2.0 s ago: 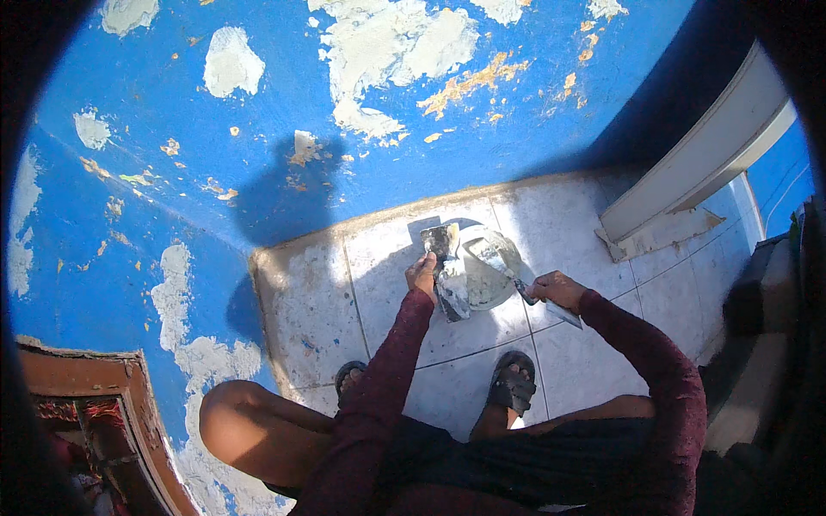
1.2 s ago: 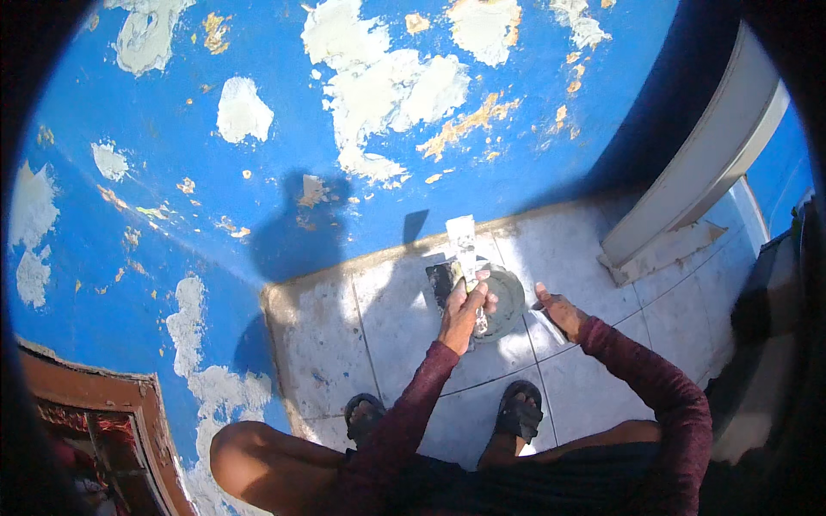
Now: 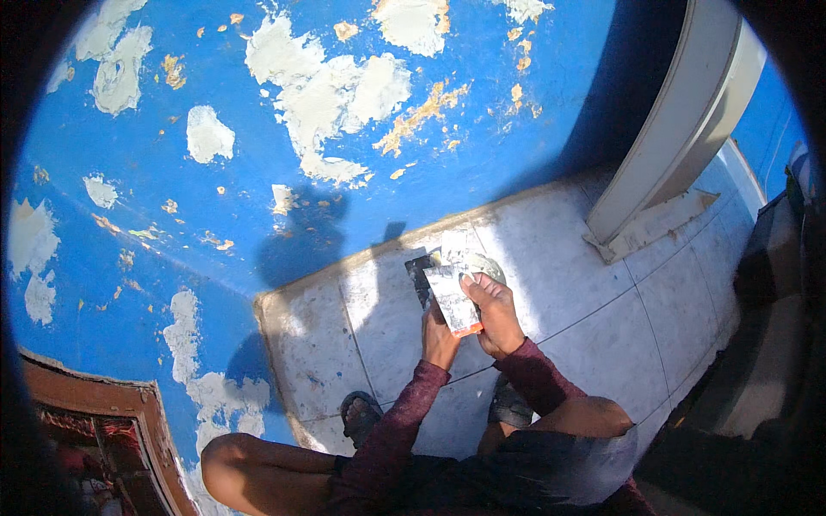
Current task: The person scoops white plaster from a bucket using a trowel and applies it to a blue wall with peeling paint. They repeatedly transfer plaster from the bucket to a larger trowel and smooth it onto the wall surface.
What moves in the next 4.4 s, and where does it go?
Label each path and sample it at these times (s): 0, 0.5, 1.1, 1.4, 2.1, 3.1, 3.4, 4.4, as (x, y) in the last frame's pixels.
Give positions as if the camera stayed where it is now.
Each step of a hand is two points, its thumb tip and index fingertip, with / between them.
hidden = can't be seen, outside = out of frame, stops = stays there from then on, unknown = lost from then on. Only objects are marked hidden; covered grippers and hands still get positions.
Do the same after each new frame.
narrow putty knife with a handle: (452, 255) (450, 278) (458, 298) (445, 313) (444, 297) (444, 293) (440, 303) (432, 320)
flat scraper with orange edge: (453, 299) (464, 289) (492, 276) (462, 304) (487, 277) (509, 274) (463, 308) (477, 299)
left hand: (466, 307)/(456, 296) (450, 310)/(452, 301) (457, 328)/(457, 326) (452, 322)/(452, 310) (450, 322)/(448, 317) (438, 312)/(443, 314) (439, 319)/(441, 314) (427, 342)/(427, 339)
right hand: (466, 280)/(456, 278) (471, 272)/(464, 272) (499, 263)/(491, 267) (473, 286)/(465, 284) (498, 261)/(489, 264) (514, 284)/(511, 273) (475, 300)/(470, 305) (485, 292)/(477, 299)

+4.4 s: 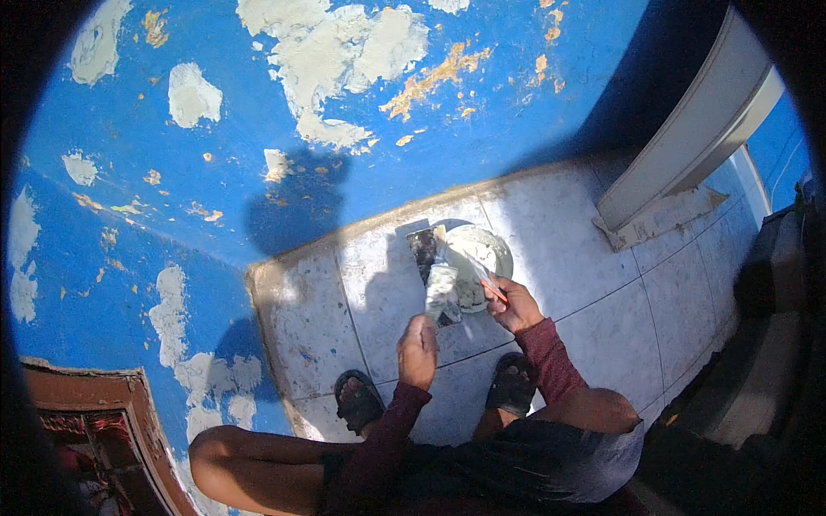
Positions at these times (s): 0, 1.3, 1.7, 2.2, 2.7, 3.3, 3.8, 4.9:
narrow putty knife with a handle: (436, 298) (484, 345) (526, 360) (524, 361) (530, 326) (577, 416) (584, 509) outside
left hand: (430, 321)/(430, 317) (523, 364)/(518, 358) (525, 368)/(525, 350) (518, 367)/(519, 349) (413, 253)/(406, 244) (506, 397)/(504, 390) (552, 352)/(550, 347) (546, 475)/(577, 482)
right hand: (493, 271)/(485, 278) (527, 377)/(531, 361) (517, 386)/(524, 366) (526, 371)/(530, 355) (529, 351)/(540, 338) (565, 422)/(580, 412) outside/(591, 504) outside

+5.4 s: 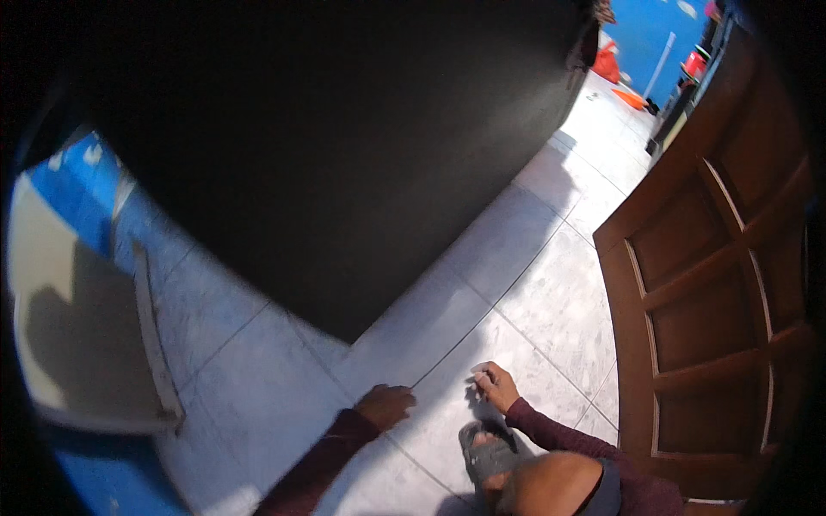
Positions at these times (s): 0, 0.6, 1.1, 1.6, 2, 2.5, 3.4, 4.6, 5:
flat scraper with orange edge: outside outside outside (246, 515) outside outside outside hidden hidden
left hand: (405, 417)/(408, 403) outside outside outside outside outside outside outside outside
right hand: (479, 374)/(476, 372) (340, 504)/(363, 506) outside/(247, 500) (253, 511)/(243, 500) outside outside outside unknown

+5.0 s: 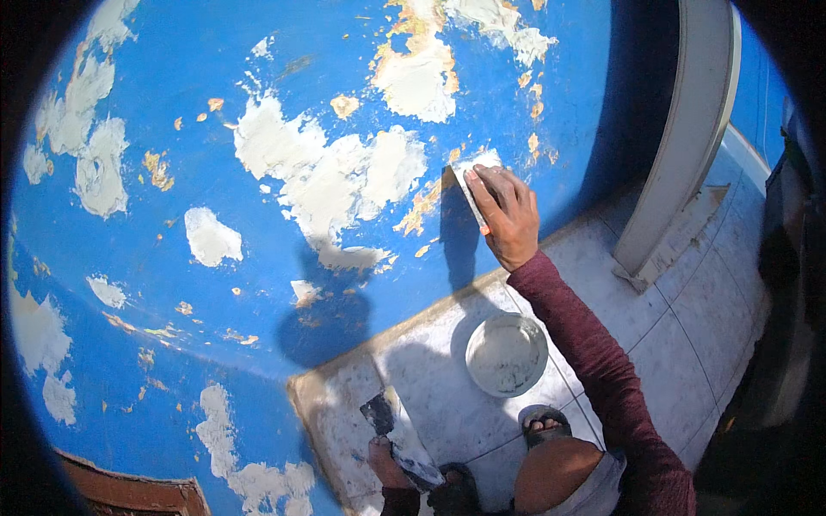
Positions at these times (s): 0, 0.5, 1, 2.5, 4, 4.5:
flat scraper with orange edge: (479, 187) (469, 210) (476, 185) (466, 172) (445, 216) (462, 206)
right hand: (483, 204)/(470, 173) (469, 225)/(464, 196) (481, 206)/(488, 160) (466, 194)/(483, 148) (458, 234)/(447, 195) (474, 222)/(465, 183)

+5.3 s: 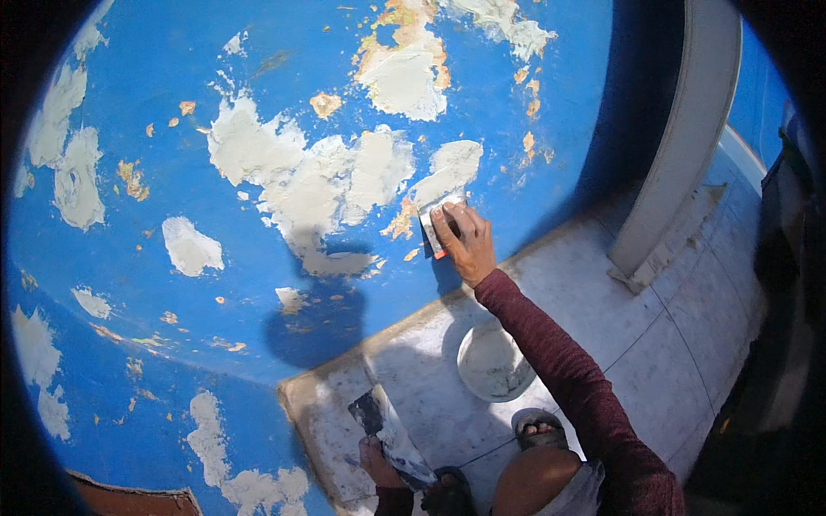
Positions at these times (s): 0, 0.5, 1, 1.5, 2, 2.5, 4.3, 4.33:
large rectangular steel trowel: (390, 433) (389, 436) (390, 437) (390, 435) (393, 435) (392, 436) (387, 378) (386, 380)
flat scraper with orange edge: (441, 223) (445, 204) (430, 241) (435, 236) (424, 227) (423, 230) (419, 366) (419, 371)
left hand: (374, 439)/(381, 438) (373, 442)/(382, 443) (374, 442)/(381, 442) (375, 441)/(382, 440) (377, 441)/(383, 445) (377, 444)/(383, 442) (365, 382)/(371, 379) (364, 383)/(370, 380)
right hand: (448, 237)/(433, 216) (455, 221)/(453, 180) (440, 254)/(427, 226) (448, 248)/(430, 228) (429, 237)/(424, 204) (434, 240)/(417, 216) (443, 374)/(404, 360) (444, 379)/(404, 366)

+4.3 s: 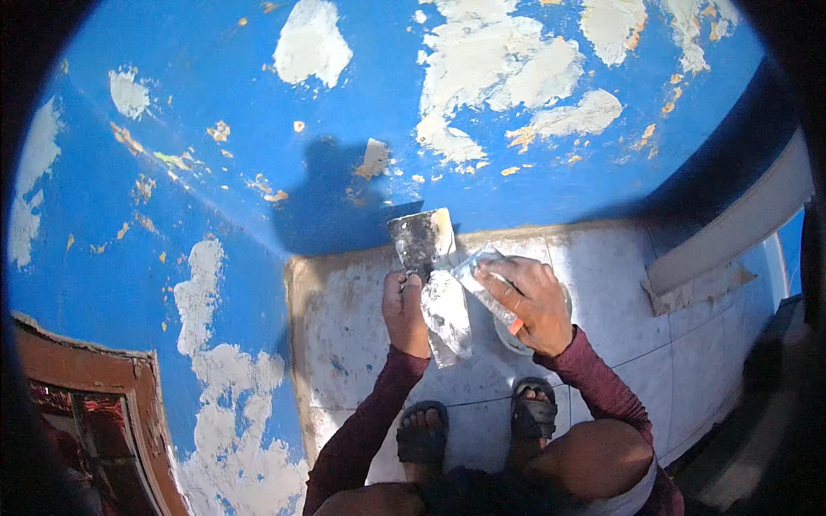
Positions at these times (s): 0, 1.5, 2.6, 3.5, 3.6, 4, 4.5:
large rectangular steel trowel: (436, 285) (358, 362) (229, 275) (295, 272) (295, 275) (304, 271) (305, 270)
flat scraper with orange edge: (488, 285) (513, 164) (470, 162) (494, 174) (501, 158) (492, 190) (490, 194)
left hand: (413, 280)/(418, 280) (335, 362)/(346, 355) (185, 268)/(215, 246) (248, 260)/(279, 252) (247, 262)/(280, 256) (255, 258)/(287, 252) (262, 260)/(291, 248)
right hand: (504, 304)/(480, 273) (503, 183)/(532, 152) (461, 185)/(503, 150) (485, 193)/(505, 157) (498, 179)/(515, 146) (492, 207)/(505, 173) (493, 220)/(508, 180)

